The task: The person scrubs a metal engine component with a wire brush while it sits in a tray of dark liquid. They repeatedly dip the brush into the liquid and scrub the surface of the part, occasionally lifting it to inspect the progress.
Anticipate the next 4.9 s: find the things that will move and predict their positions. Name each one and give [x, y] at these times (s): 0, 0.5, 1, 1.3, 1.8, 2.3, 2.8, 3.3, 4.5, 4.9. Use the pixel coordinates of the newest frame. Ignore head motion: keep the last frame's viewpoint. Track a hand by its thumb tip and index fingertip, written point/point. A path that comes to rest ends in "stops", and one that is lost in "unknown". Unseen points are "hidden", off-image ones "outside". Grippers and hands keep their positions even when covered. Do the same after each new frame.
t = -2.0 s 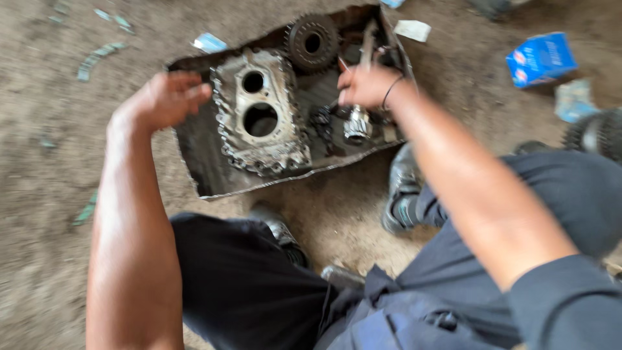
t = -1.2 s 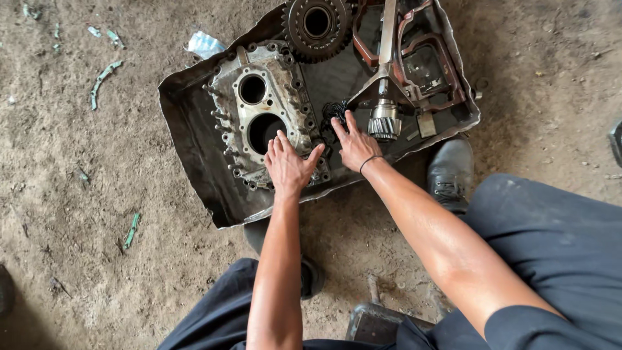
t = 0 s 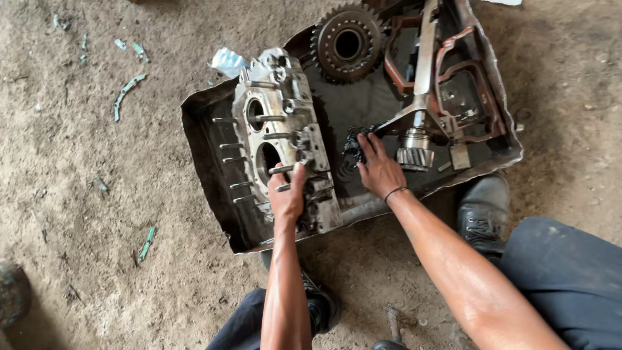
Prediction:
metal gearbox housing with studs: [282, 141] [270, 145] [274, 136] [271, 129] [271, 127] [262, 125] [255, 134] [257, 126] stops
black oily rag: [357, 144] [361, 140] [343, 152] [358, 151] [360, 133] [267, 153] [236, 79] [225, 87] [265, 152] [265, 140]
left hand: [297, 164]/[290, 167] [268, 179]/[282, 165] [270, 165]/[281, 157] [272, 159]/[290, 157] [273, 155]/[294, 155] [270, 152]/[289, 142] [259, 155]/[279, 141] [264, 151]/[279, 138] [268, 151]/[287, 139] [267, 149]/[287, 140]
right hand: [360, 163]/[362, 133] [360, 166]/[354, 130] [358, 154]/[354, 136] [357, 159]/[346, 146] [354, 139]/[355, 127] [273, 159]/[261, 145] [239, 83]/[211, 55] [224, 89]/[212, 74] [279, 161]/[263, 142] [263, 137]/[249, 119]

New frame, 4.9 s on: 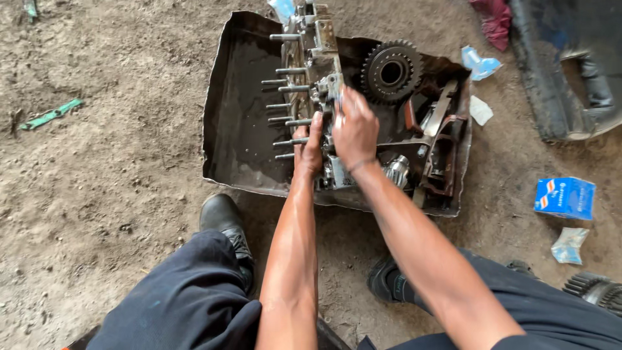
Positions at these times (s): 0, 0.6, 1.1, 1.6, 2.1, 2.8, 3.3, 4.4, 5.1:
metal gearbox housing with studs: [316, 92] [320, 92] [325, 96] [324, 96] [325, 96] [328, 98] [329, 97] [309, 99] [284, 110]
black oily rag: [335, 109] [340, 104] [381, 124] [340, 145] [356, 143] [353, 155] [368, 148] [376, 165] [344, 196]
left hand: [318, 117]/[322, 123] [321, 115]/[320, 113] [325, 115]/[323, 117] [327, 116]/[328, 121] [329, 117]/[331, 121] [334, 117]/[334, 121] [335, 117]/[335, 124] [299, 121]/[305, 137] [275, 135]/[273, 126]
right hand: [341, 106]/[342, 86] [343, 113]/[348, 91] [386, 123]/[390, 116] [357, 146]/[344, 133] [370, 135]/[372, 135] [358, 130]/[377, 126] [376, 124]/[373, 119] [357, 163]/[359, 163] [318, 161]/[336, 139]

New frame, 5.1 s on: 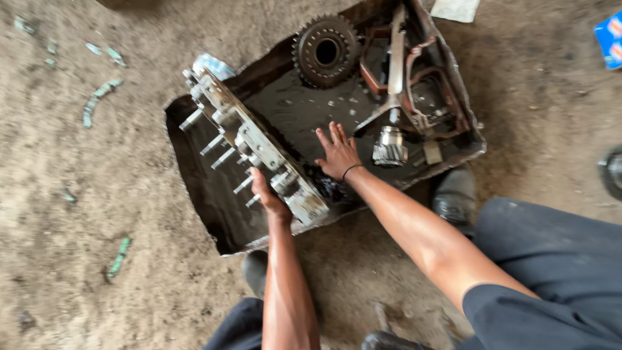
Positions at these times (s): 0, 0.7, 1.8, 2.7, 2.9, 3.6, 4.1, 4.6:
metal gearbox housing with studs: [251, 148] [258, 153] [266, 163] [258, 148] [267, 142] [265, 155] [264, 163] [200, 157]
black oily rag: [332, 188] [332, 188] [332, 188] [346, 175] [343, 174] [330, 167] [325, 172] [306, 159]
left hand: [255, 176]/[256, 163] [257, 181]/[271, 166] [264, 192]/[272, 177] [257, 174]/[275, 164] [262, 171]/[276, 162] [313, 171]/[315, 164] [280, 174]/[278, 165] [176, 182]/[175, 173]
right hand: [316, 161]/[319, 128] [326, 165]/[326, 139] [296, 127]/[287, 104] [341, 199]/[352, 181] [344, 198]/[347, 188] [309, 194]/[312, 189] [301, 204]/[308, 195] [300, 202]/[312, 185]

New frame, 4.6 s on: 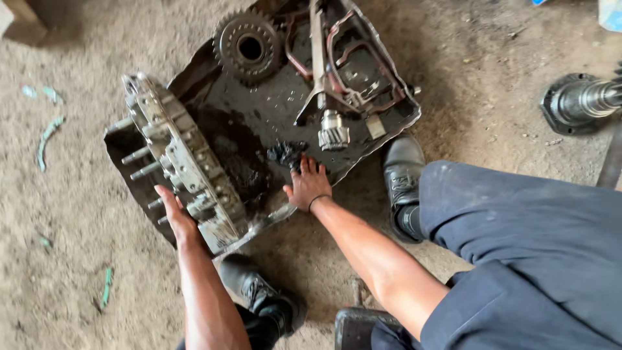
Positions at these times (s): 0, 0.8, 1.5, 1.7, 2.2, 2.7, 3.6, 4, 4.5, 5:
metal gearbox housing with studs: [182, 163] [180, 161] [190, 147] [185, 149] [197, 146] [178, 130] [189, 121] [185, 124] [187, 126] [184, 119]
small wire brush: [418, 88] [418, 88] [418, 88] [418, 88] [330, 102] [252, 114] [197, 105] [149, 188] [136, 232] [140, 234]
left hand: [162, 193]/[161, 183] [157, 183]/[181, 181] [169, 175]/[190, 170] [161, 176]/[183, 170] [211, 198]/[187, 163] [162, 158]/[185, 150] [177, 147]/[202, 137] [170, 149]/[189, 133] [173, 144]/[193, 129] [173, 138]/[193, 125]
right hand: [287, 188]/[296, 170] [290, 181]/[296, 164] outside [441, 53]/[439, 37] [455, 42]/[453, 35] [267, 100]/[264, 98] [232, 69]/[224, 60] [203, 124]/[198, 114] [194, 154]/[194, 150] [188, 155]/[190, 151]

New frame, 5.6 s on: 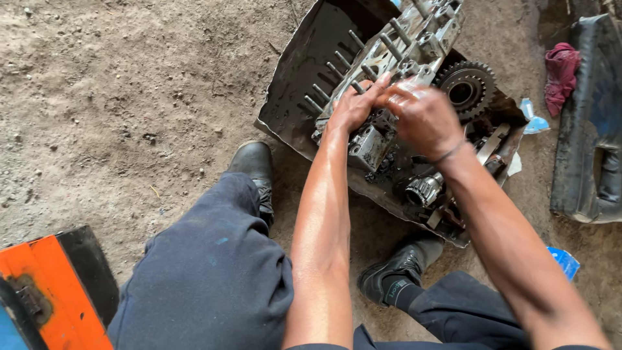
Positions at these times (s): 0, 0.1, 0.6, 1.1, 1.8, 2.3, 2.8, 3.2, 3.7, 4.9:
metal gearbox housing with studs: [391, 78] [391, 86] [388, 75] [394, 76] [391, 78] [391, 85] [393, 86] [393, 84] [393, 89] [391, 91]
small wire brush: hidden hidden hidden hidden [385, 100] [388, 98] [397, 88] [395, 87] [384, 108] [411, 80]
left hand: [385, 80]/[369, 82] [385, 83]/[370, 82] [384, 83]/[365, 88] [381, 84]/[372, 87] [381, 81]/[369, 88] [371, 75]/[372, 86] [375, 82]/[377, 84] [377, 76]/[378, 87] [379, 83]/[378, 93] [370, 78]/[365, 108]
right hand: [405, 98]/[383, 97] [396, 100]/[377, 99] [401, 93]/[382, 106] [412, 90]/[393, 93] [397, 90]/[397, 80] [391, 99]/[387, 93] [398, 99]/[391, 95] [393, 98]/[384, 97] [409, 95]/[389, 96] [408, 89]/[398, 82]

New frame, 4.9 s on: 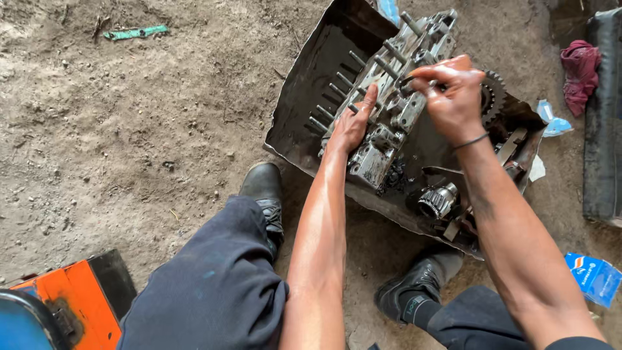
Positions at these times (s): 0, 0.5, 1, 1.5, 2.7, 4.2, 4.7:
small wire brush: [408, 86] [387, 105] [394, 99] [373, 116] [377, 116] [384, 103] [373, 117]
left hand: [370, 87]/[371, 115] [368, 87]/[368, 103] [360, 84]/[378, 83] [359, 81]/[377, 78] [355, 88]/[373, 84] stops
right hand: [407, 94]/[395, 89] [403, 98]/[392, 93] [393, 97]/[390, 91] [405, 100]/[382, 106] [408, 94]/[386, 98] [389, 107]/[378, 108] [395, 105]/[377, 110]

